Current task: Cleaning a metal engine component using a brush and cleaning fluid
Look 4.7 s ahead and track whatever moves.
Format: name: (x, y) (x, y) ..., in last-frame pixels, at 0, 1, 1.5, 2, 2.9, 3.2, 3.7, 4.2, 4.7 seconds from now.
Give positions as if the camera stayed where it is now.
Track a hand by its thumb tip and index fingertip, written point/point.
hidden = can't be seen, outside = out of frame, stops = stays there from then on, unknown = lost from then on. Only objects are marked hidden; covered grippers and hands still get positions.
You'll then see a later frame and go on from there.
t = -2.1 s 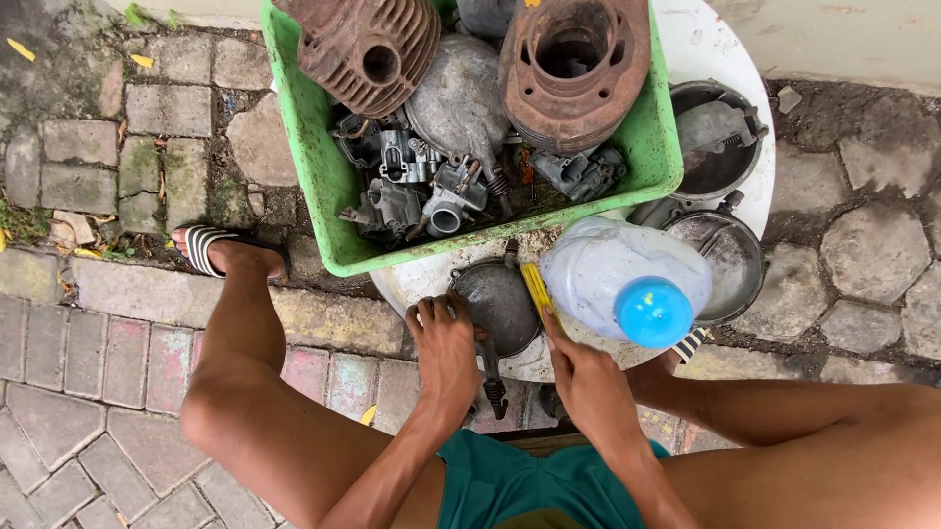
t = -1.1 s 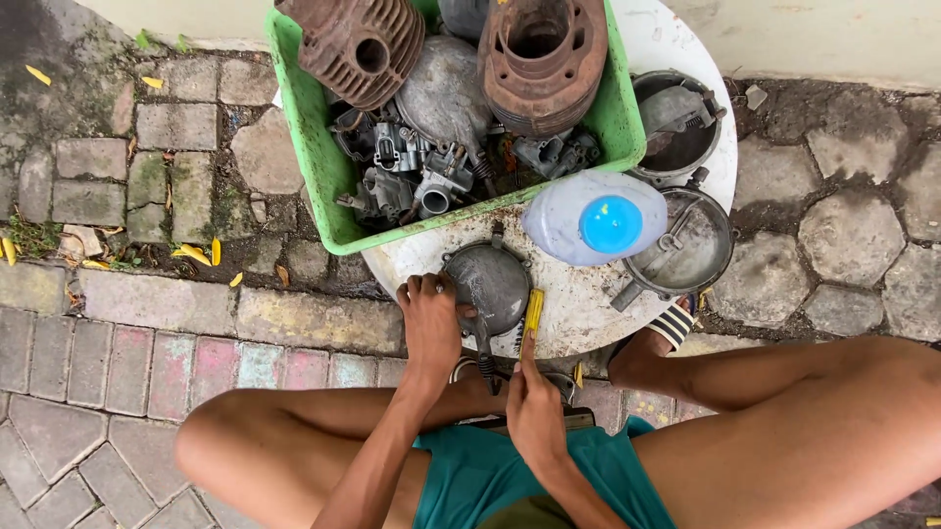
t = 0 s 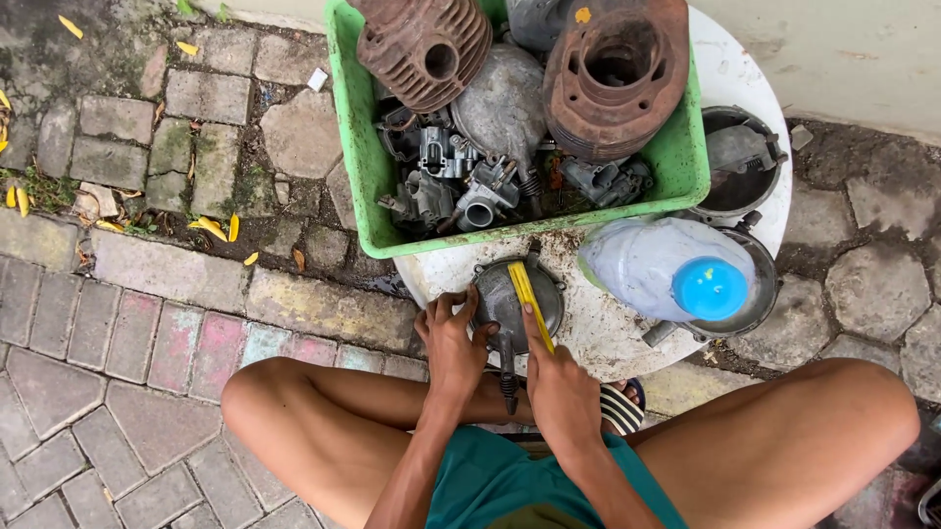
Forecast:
yellow-handled brush: (534, 313) (521, 352) (518, 313) (533, 282) (564, 309) (539, 297) (520, 324) (528, 351) (526, 343)
right hand: (532, 362)/(529, 315) (522, 391)/(513, 344) (525, 357)/(514, 310) (537, 328)/(532, 284) (555, 363)/(564, 319) (537, 350)/(538, 305) (523, 372)/(515, 323) (531, 391)/(519, 344) (532, 386)/(520, 339)

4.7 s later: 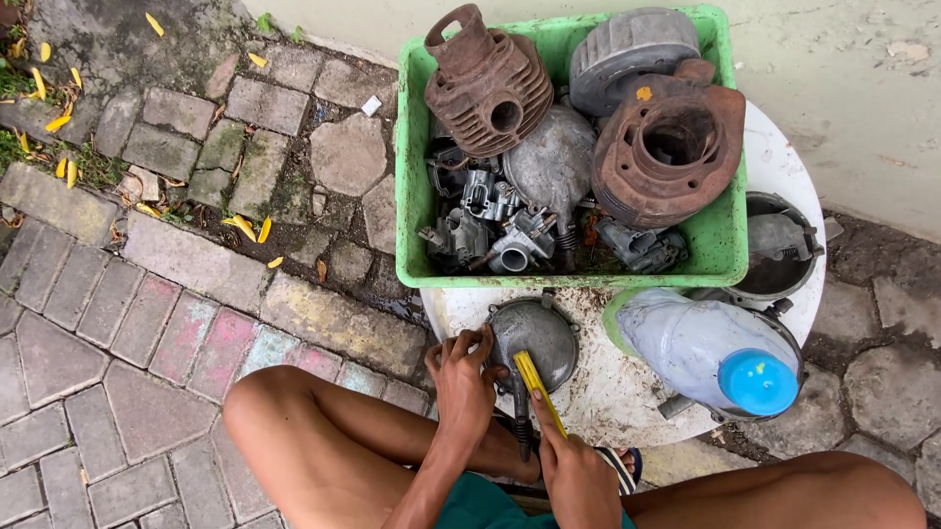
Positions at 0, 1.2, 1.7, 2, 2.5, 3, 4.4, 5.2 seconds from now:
yellow-handled brush: (540, 394) (549, 367) (556, 402) (559, 352) (548, 373) (539, 390) (554, 401) (557, 369)
right hand: (540, 440)/(534, 389) (542, 414)/(550, 367) (547, 440)/(557, 390) (552, 401)/(557, 361) (544, 421)/(550, 373) (538, 431)/(537, 382) (548, 444)/(552, 393) (545, 412)/(560, 366)

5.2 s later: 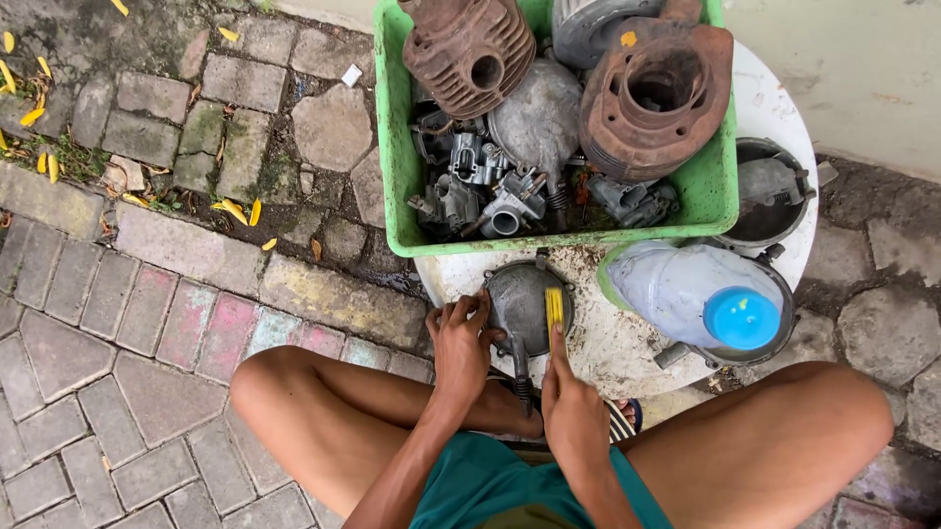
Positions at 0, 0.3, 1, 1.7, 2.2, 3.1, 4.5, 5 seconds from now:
yellow-handled brush: (557, 323) (574, 277) (542, 326) (552, 320) (576, 319) (531, 342) (522, 344) (524, 351)
left hand: (493, 328)/(488, 291) (504, 330)/(491, 300) (495, 328)/(489, 293) (503, 329)/(486, 292) (494, 326)/(484, 290) (497, 329)/(485, 291) (523, 393)/(542, 387) (497, 366)/(491, 394)
right hand: (548, 366)/(560, 320) (569, 331)/(576, 292) (541, 371)/(541, 324) (559, 356)/(549, 320) (582, 361)/(578, 314) (538, 386)/(531, 350) (540, 385)/(521, 360) (543, 394)/(524, 351)

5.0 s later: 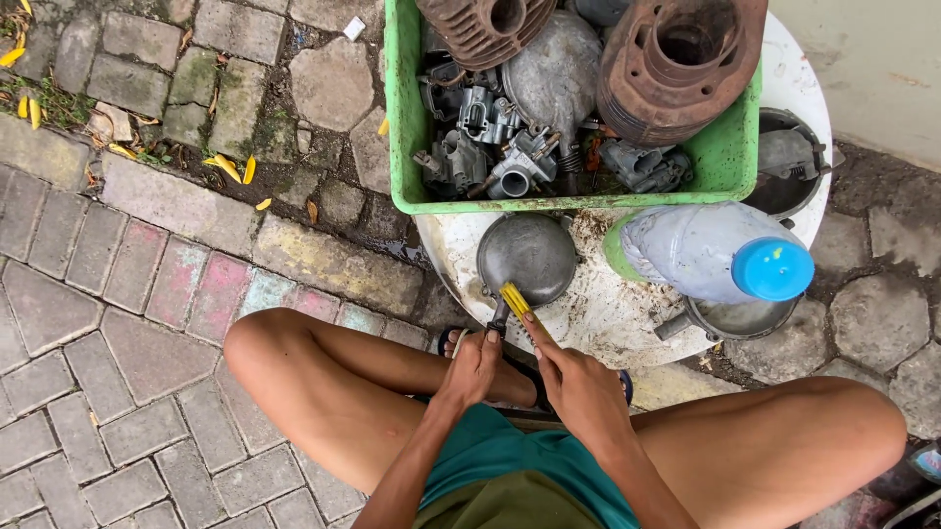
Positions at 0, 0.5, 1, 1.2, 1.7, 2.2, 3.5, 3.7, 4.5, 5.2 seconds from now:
yellow-handled brush: (526, 314) (512, 326) (509, 288) (518, 325) (504, 304) (501, 308) (540, 306) (509, 271) (506, 247) (546, 272)
left hand: (496, 331)/(488, 359) (485, 315)/(482, 351) (486, 314)/(484, 350) (484, 314)/(482, 351) (479, 313)/(479, 352) stops
right hand: (542, 358)/(526, 314) (528, 362)/(509, 323) (522, 332)/(508, 295) (533, 359)/(510, 322) (520, 343)/(503, 308) (518, 342)/(505, 335) (556, 342)/(535, 304) (527, 307)/(506, 277) (523, 286)/(506, 254) (563, 306)/(544, 276)

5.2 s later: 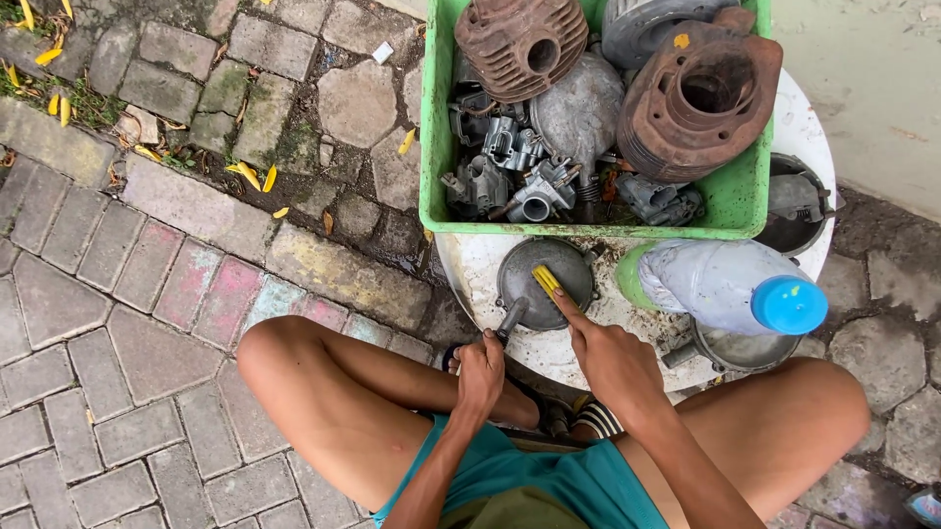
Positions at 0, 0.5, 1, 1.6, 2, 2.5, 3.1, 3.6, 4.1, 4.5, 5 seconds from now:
yellow-handled brush: (559, 295) (571, 284) (584, 271) (579, 306) (559, 318) (542, 336) (584, 319) (583, 342) (547, 302) (572, 302) (586, 266)
left hand: (482, 330)/(494, 370) (482, 327)/(489, 368) (482, 328)/(482, 369) (488, 328)/(479, 368) (486, 327)/(476, 366) (487, 330)/(479, 367) (485, 331)/(478, 365) (486, 331)/(477, 365) (486, 331)/(476, 366) (486, 329)/(475, 364) (479, 328)/(481, 369)
right hand: (574, 329)/(556, 299) (584, 325)/(571, 291) (589, 316)/(584, 285) (574, 355)/(588, 303) (550, 357)/(563, 314) (531, 366)/(548, 328) (563, 346)/(592, 312) (568, 362)/(593, 322) (544, 342)/(555, 298) (574, 338)/(575, 293) (580, 312)/(582, 281)

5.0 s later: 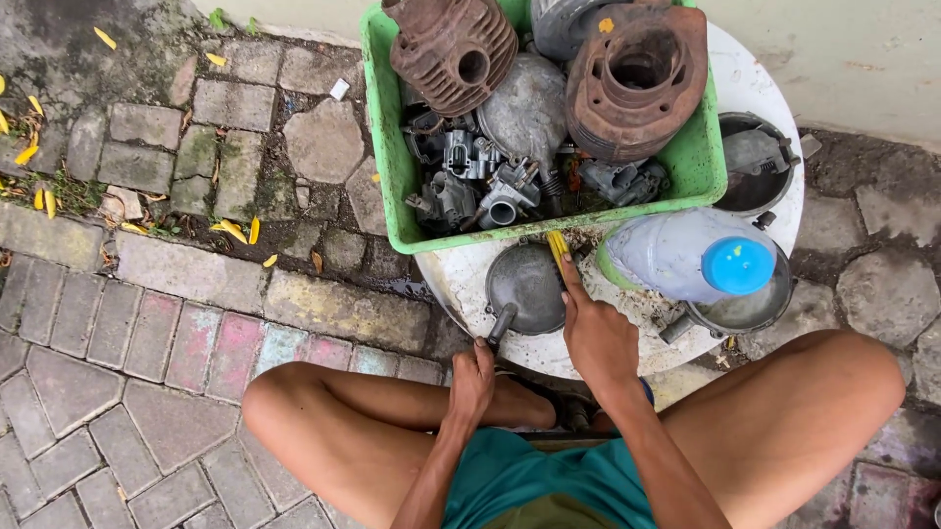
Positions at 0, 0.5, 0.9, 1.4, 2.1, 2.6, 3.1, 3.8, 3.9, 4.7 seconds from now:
yellow-handled brush: (563, 262) (518, 291) (511, 289) (507, 308) (523, 309) (532, 313) (559, 264) (543, 274) (515, 310) (521, 276)
left hand: (475, 341)/(484, 380) (482, 345)/(495, 383) (480, 344)/(493, 383) (478, 342)/(493, 384) (477, 341)/(492, 381) (478, 343)/(490, 383) (479, 344)/(491, 383) (498, 365)/(501, 389) stops
right hand: (565, 308)/(563, 277) (535, 326)/(517, 295) (533, 319)/(506, 293) (534, 325)/(506, 315) (543, 337)/(526, 308) (552, 343)/(538, 315) (560, 307)/(554, 285) (553, 318)/(543, 293) (543, 341)/(534, 329) (541, 317)/(531, 297)

